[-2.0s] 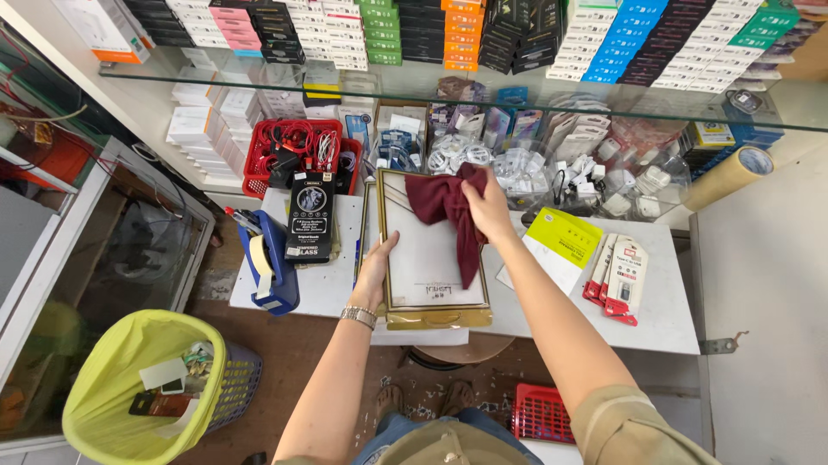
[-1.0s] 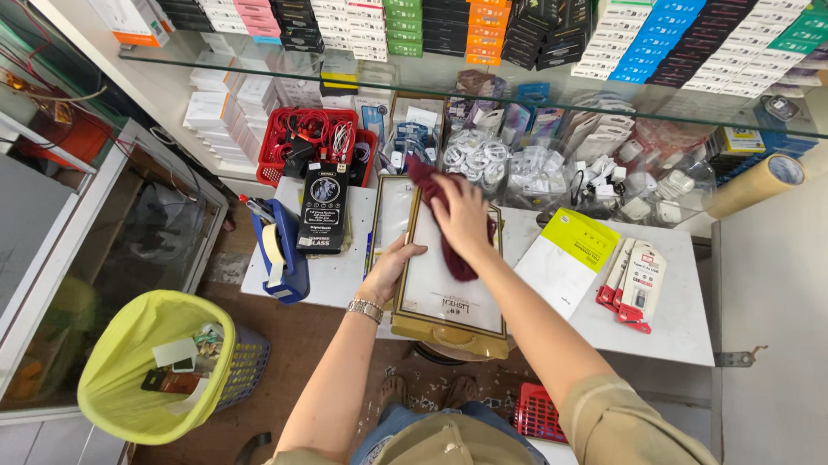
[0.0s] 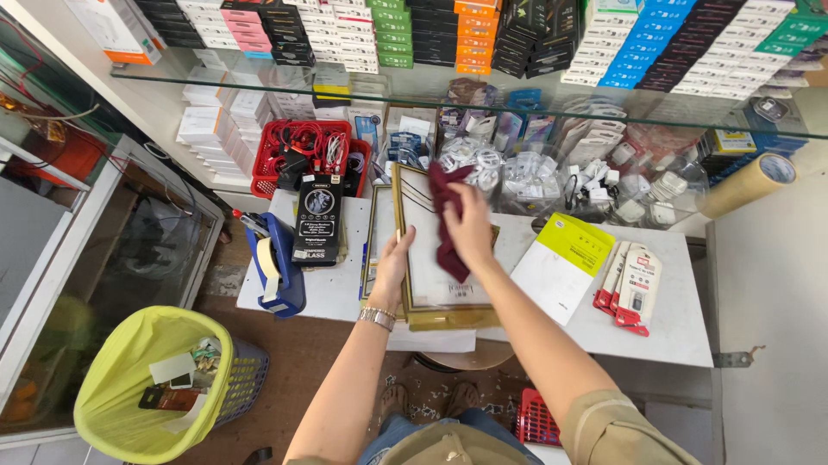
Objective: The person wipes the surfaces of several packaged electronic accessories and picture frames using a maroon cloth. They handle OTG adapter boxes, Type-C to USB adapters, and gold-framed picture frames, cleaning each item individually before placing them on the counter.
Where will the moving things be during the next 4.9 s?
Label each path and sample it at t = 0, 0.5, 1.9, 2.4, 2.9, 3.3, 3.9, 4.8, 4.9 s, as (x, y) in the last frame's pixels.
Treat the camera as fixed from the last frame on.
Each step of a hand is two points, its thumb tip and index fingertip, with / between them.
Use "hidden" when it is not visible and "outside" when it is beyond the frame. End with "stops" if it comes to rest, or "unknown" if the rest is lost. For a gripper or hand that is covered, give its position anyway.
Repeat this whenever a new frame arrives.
maroon cloth: (448, 222) (480, 221) (449, 204) (474, 229) (520, 241) (549, 254) (562, 306) (443, 254) (411, 244)
gold-bordered white flat package: (442, 248) (432, 237) (434, 246) (419, 237) (478, 200) (532, 258) (548, 288) stops
gold-bordered flat package marked T225: (383, 239) (383, 239) (383, 239) (383, 239) (383, 239) (383, 239) (383, 239) (414, 243) (418, 248)
left hand: (408, 234)/(410, 231) (392, 224)/(401, 220) (396, 241)/(412, 238) (380, 228)/(406, 222) (485, 219)/(454, 191) (507, 230)/(513, 235) (523, 264)/(496, 230) (392, 233)/(398, 238) (394, 233)/(405, 234)
right hand: (448, 203)/(453, 186) (482, 211)/(492, 191) (442, 193)/(453, 170) (468, 226)/(483, 205) (509, 215)/(527, 187) (549, 247)/(569, 233) (560, 283)/(571, 280) (430, 247)/(449, 228) (401, 268)/(415, 240)

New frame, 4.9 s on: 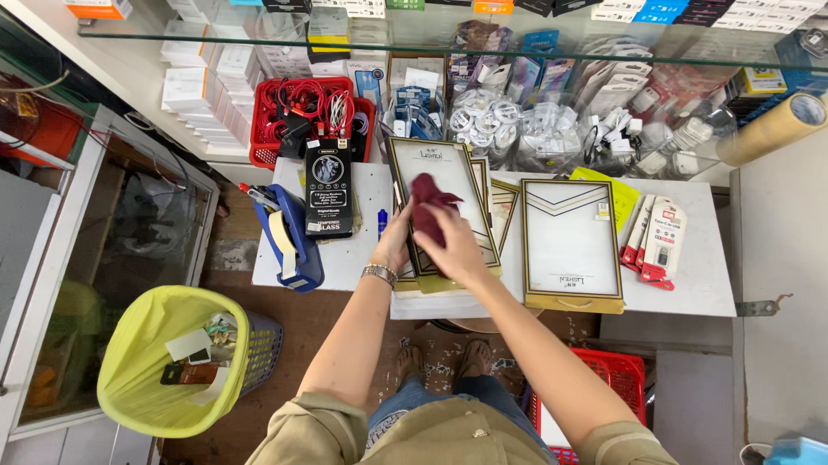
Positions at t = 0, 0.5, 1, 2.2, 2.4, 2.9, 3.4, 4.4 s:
maroon cloth: (431, 209) (427, 205) (388, 222) (408, 310) (423, 326) (343, 367) (305, 425) (481, 418)
gold-bordered flat package marked T225: (441, 213) (440, 236) (425, 259) (396, 404) (387, 416) (363, 418) (333, 383) (436, 440)
left hand: (410, 198)/(420, 198) (407, 216)/(421, 214) (387, 243)/(394, 235) (367, 397)/(370, 371) (359, 411)/(363, 386) (329, 413)/(330, 388) (292, 386)/(309, 361) (380, 385)/(357, 350)
right hand: (422, 235)/(435, 205) (424, 218)/(429, 190) (391, 249)/(380, 216) (390, 282)/(409, 250) (405, 304)/(417, 282) (328, 382)/(329, 355) (310, 448)/(305, 412) (463, 402)/(477, 355)

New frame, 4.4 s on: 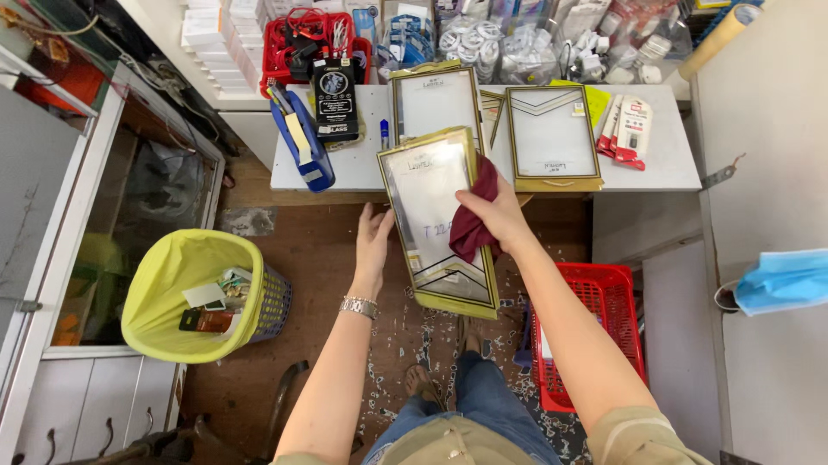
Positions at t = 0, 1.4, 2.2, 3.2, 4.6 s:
maroon cloth: (475, 217) (611, 270) (608, 292) (609, 214) (491, 124)
gold-bordered flat package marked T225: (440, 222) (583, 288) (644, 280) (568, 169) (565, 93)
left hand: (390, 212)/(368, 203) (527, 268)/(535, 257) (586, 229)/(596, 234) (521, 154)/(496, 156) (400, 115)/(382, 115)
right hand: (460, 195)/(468, 172) (603, 286)/(619, 262) (601, 287)/(617, 254) (606, 191)/(608, 180) (496, 99)/(497, 101)

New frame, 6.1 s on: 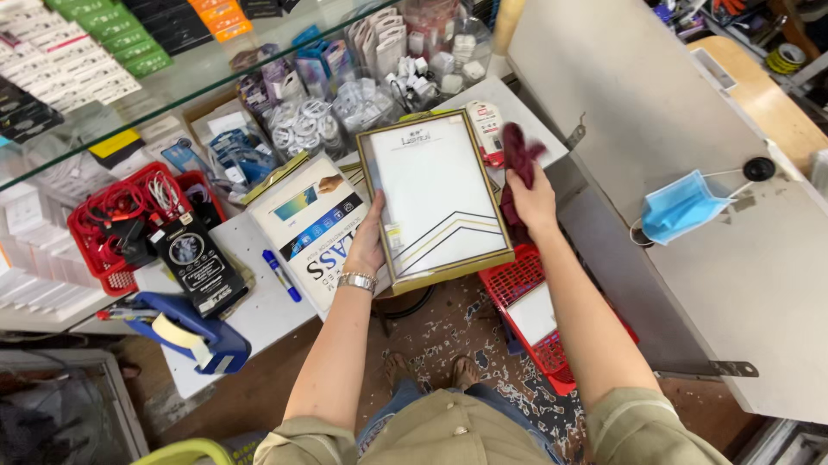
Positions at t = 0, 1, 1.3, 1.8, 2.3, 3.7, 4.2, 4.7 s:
maroon cloth: (519, 174) (516, 229) (561, 185) (552, 164) (558, 192) (475, 206) (544, 203) (575, 235)
gold-bordered white flat package: (433, 200) (441, 209) (459, 202) (511, 226) (496, 220) (499, 209) (517, 221) (503, 197)
left hand: (379, 197)/(395, 197) (417, 212)/(423, 215) (414, 202)/(422, 205) (474, 217)/(475, 212) (457, 206)/(461, 208) (444, 190)/(469, 192) (490, 208)/(499, 213) (456, 188)/(463, 195)
right hand: (500, 172)/(510, 159) (529, 195)/(499, 197) (544, 186)/(545, 173) (527, 171)/(540, 142) (542, 212)/(557, 186) (459, 237)/(464, 208) (525, 211)/(538, 188) (575, 202)/(569, 197)

